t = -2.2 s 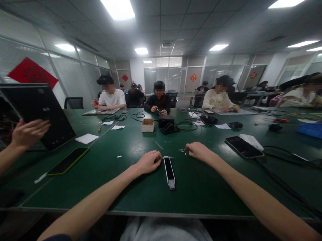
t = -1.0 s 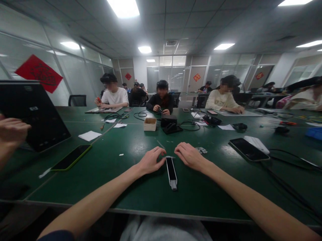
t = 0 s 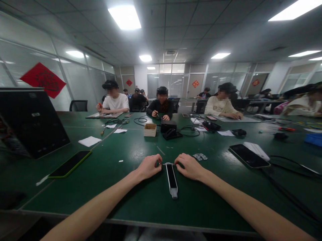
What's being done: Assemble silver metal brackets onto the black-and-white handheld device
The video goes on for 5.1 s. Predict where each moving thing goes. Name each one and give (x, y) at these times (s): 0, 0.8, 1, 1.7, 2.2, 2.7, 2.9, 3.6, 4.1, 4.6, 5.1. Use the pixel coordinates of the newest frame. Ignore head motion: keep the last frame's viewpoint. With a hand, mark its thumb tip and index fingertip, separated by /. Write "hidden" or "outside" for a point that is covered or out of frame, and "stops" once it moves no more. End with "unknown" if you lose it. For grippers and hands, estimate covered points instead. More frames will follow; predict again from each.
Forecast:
right hand: (177, 165)/(175, 165) (177, 165)/(176, 166) (176, 166)/(175, 166) (192, 158)/(190, 159) (190, 160)/(191, 161) (190, 160)/(192, 161) (189, 159)/(192, 160) (190, 160)/(191, 161) (187, 156)/(189, 158) (190, 159)/(189, 160) (192, 165)/(192, 165)

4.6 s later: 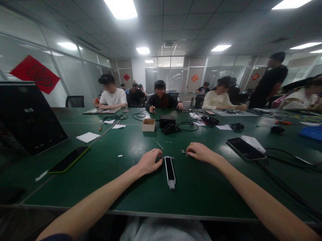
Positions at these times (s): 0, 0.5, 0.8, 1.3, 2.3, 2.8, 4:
small silver bracket: (187, 155) (188, 156) (183, 155) (168, 159) hidden hidden hidden
right hand: (188, 153)/(187, 154) (190, 159)/(190, 159) (184, 156)/(182, 156) (170, 161)/(170, 160) (175, 159)/(173, 159) (174, 159)/(173, 159) (187, 156)/(186, 157)

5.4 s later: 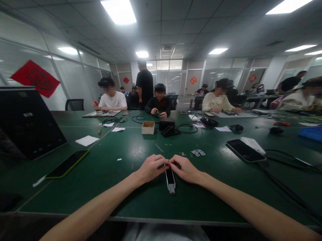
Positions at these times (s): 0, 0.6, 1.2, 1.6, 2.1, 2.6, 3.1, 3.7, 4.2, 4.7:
left hand: (168, 167)/(168, 165) (167, 165)/(168, 163) (159, 164)/(160, 162) (159, 164)/(160, 162) (162, 163)/(163, 162) (161, 164)/(161, 161) (161, 163)/(162, 162) (161, 164)/(162, 162) (161, 164)/(162, 162) (168, 168)/(168, 164)
right hand: (170, 165)/(169, 167) (170, 164)/(169, 166) (176, 160)/(174, 161) (174, 161)/(173, 162) (174, 162)/(172, 163) (184, 152)/(182, 153) (186, 155)/(184, 155) (185, 158)/(187, 160) (184, 156)/(185, 158) (172, 164)/(171, 167)

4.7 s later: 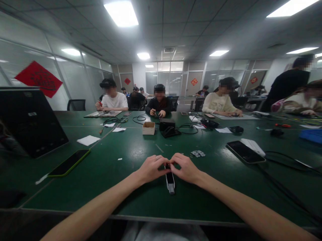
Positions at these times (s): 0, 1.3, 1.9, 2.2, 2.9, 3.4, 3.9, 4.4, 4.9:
left hand: (168, 168)/(168, 164) (161, 163)/(161, 162) stops
right hand: (172, 165)/(171, 167) (174, 162)/(173, 163) (176, 158)/(176, 158) (194, 149)/(193, 150) (192, 156)/(193, 158) (191, 152)/(192, 155) (175, 160)/(175, 161) (172, 160)/(171, 163) (172, 160)/(172, 162)

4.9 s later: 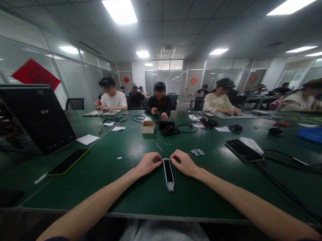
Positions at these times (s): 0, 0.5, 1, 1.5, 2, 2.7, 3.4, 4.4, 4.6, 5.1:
left hand: (161, 162)/(161, 161) (161, 163)/(161, 161) (161, 162)/(161, 157) (166, 164)/(167, 162) (155, 160)/(158, 159) (158, 162)/(162, 161) stops

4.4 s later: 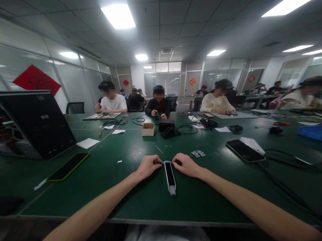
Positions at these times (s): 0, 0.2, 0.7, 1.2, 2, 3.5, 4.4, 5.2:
right hand: (174, 164)/(173, 166) (173, 164)/(173, 166) (174, 164)/(173, 166) (174, 164)/(174, 166) (174, 164)/(174, 166) (174, 164)/(173, 165) (175, 163)/(174, 162) (197, 150)/(198, 152)

